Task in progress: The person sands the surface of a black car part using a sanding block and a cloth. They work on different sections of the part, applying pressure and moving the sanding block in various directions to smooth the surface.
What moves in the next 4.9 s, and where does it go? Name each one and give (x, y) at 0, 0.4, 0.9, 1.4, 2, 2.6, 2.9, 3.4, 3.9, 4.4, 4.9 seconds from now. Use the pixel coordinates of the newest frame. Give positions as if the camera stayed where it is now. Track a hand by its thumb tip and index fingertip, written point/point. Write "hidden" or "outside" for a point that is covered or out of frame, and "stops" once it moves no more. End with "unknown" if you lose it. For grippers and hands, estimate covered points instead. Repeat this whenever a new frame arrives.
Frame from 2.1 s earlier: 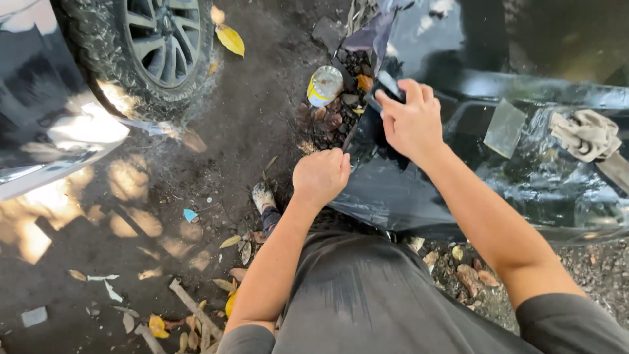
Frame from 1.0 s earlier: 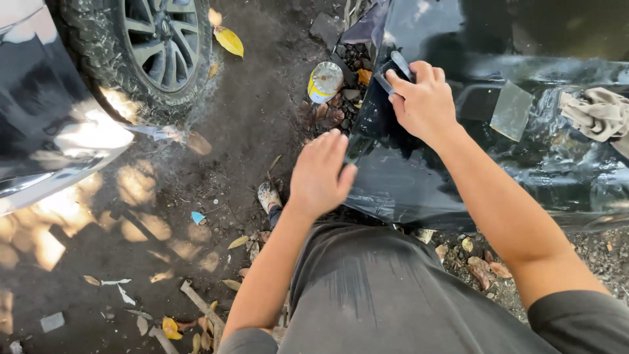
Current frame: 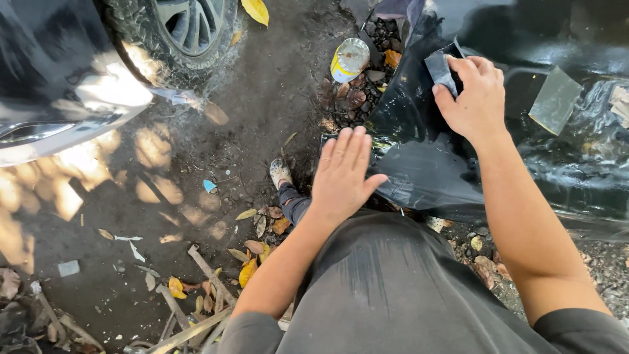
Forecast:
black sanding block wrapped in sandpaper: (445, 66) (445, 68) (446, 70) (445, 70) (416, 90) (338, 145) (336, 145) (342, 146) (337, 149) (337, 150) (338, 141)
left hand: (385, 179)/(366, 136) (346, 169)/(323, 140) (338, 193)/(331, 163) (332, 185)/(323, 160) (344, 188)/(322, 162) (350, 167)/(348, 166) (348, 167)/(349, 164) (350, 165)/(345, 168) (348, 170)/(347, 166) (348, 165)/(344, 167) (352, 167)/(345, 174)
right hand: (439, 90)/(450, 63) (440, 92)/(451, 63) (443, 95)/(452, 66) (441, 94)/(451, 64) (421, 112)/(421, 86) (348, 166)/(327, 157) (348, 163)/(326, 157) (358, 165)/(334, 160) (350, 171)/(329, 164) (352, 170)/(327, 166) (346, 160)/(326, 153)

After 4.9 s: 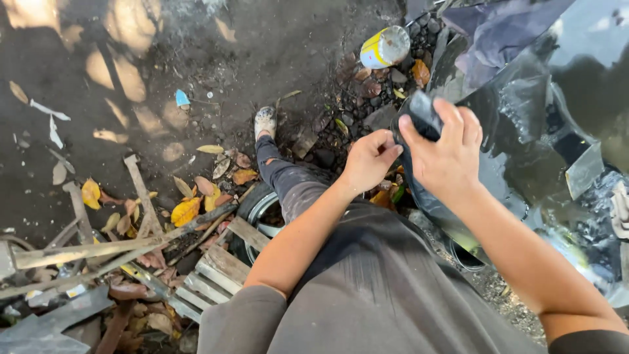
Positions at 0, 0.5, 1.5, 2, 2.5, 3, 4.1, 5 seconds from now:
black sanding block wrapped in sandpaper: (423, 115) (428, 117) (407, 119) (420, 125) (412, 118) (423, 126) (492, 143) (525, 160)
left hand: (399, 148)/(388, 152) (398, 148)/(393, 148) (394, 149)/(397, 142) (397, 149)/(398, 143) (394, 154)/(393, 151) (401, 148)/(399, 144) (411, 84)/(395, 96) (497, 131)/(518, 71)
right hand: (415, 138)/(404, 120) (422, 144)/(408, 126) (411, 147)/(395, 130) (418, 150)/(402, 134) (411, 145)/(397, 130) (419, 148)/(406, 133) (477, 163)/(499, 136) (507, 175)/(536, 155)

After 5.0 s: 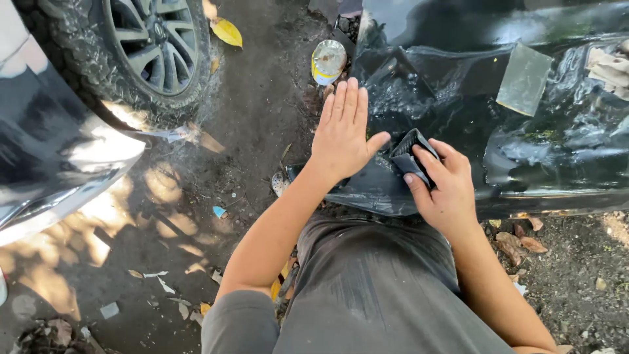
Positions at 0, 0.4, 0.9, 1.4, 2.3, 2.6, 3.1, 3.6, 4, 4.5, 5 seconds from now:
black sanding block wrapped in sandpaper: (414, 157) (418, 158) (424, 128) (391, 1) outside outside (375, 41) (457, 140) (439, 150) (396, 145) (401, 145)
left hand: (386, 138)/(360, 89) (408, 72)/(377, 20) (395, 113)/(369, 62) (387, 141)/(362, 102) (379, 139)/(363, 107) (378, 138)/(363, 108) (379, 140)/(363, 107) (380, 147)/(371, 115) (428, 158)/(433, 135) (384, 139)/(387, 127) (388, 142)/(391, 128)
right hand: (410, 177)/(417, 149) (414, 179)/(422, 151) (418, 150)/(425, 117) (385, 28)/(375, 5) (380, 13)/outside (384, 14)/outside (378, 68)/(364, 42) (444, 156)/(494, 120) (438, 180)/(480, 140) outside outside

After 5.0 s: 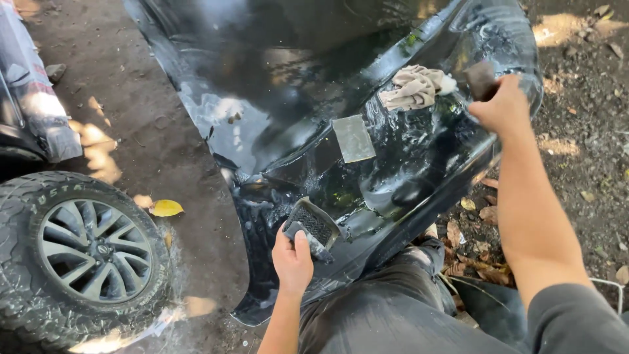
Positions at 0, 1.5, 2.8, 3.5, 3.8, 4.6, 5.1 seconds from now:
black sanding block wrapped in sandpaper: (312, 228) (315, 228) (316, 228) (323, 238) (338, 231) (336, 226) (319, 223)
grey sandpaper sheet: (354, 139) (354, 139) (353, 144) (345, 173) (327, 196) (322, 191) (293, 204)
crumpled beige cloth: (413, 88) (413, 88) (413, 88) (413, 88) (413, 88) (405, 117) (428, 101)
long brown sanding block: (483, 82) (347, 112) (360, 101) (393, 135) (364, 150) (413, 133) (425, 112)
left hand: (299, 233)/(296, 220) (305, 234)/(301, 220) (305, 234)/(304, 220) (307, 239)/(311, 217) (326, 230)/(329, 213) (321, 227)/(322, 219) (306, 228)/(303, 219)
right hand: (469, 108)/(490, 89) (352, 132)/(354, 114) (358, 123)/(365, 105) (372, 159)/(371, 139) (355, 179)/(352, 156) (418, 149)/(421, 110) (447, 116)/(433, 89)

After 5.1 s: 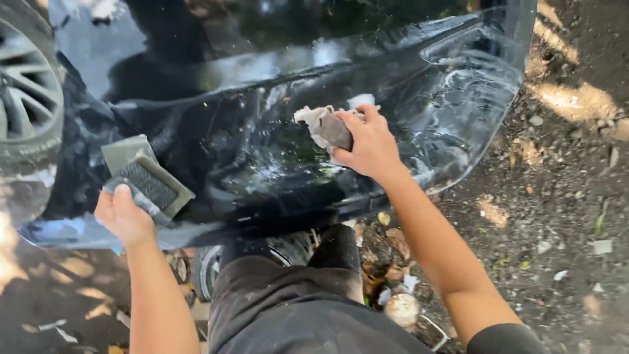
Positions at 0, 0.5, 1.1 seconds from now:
black sanding block wrapped in sandpaper: (147, 189) (154, 180) (203, 172)
grey sandpaper sheet: (127, 155) (122, 151) (173, 145)
crumpled beige cloth: (321, 127) (420, 106) (418, 102)
long brown sanding block: (340, 131) (450, 111) (445, 98)
left hand: (123, 188)/(130, 176) (127, 184)/(134, 173) (177, 170)/(183, 169)
right hand: (336, 153)/(338, 116) (432, 132)/(449, 105) (421, 115)/(448, 94)

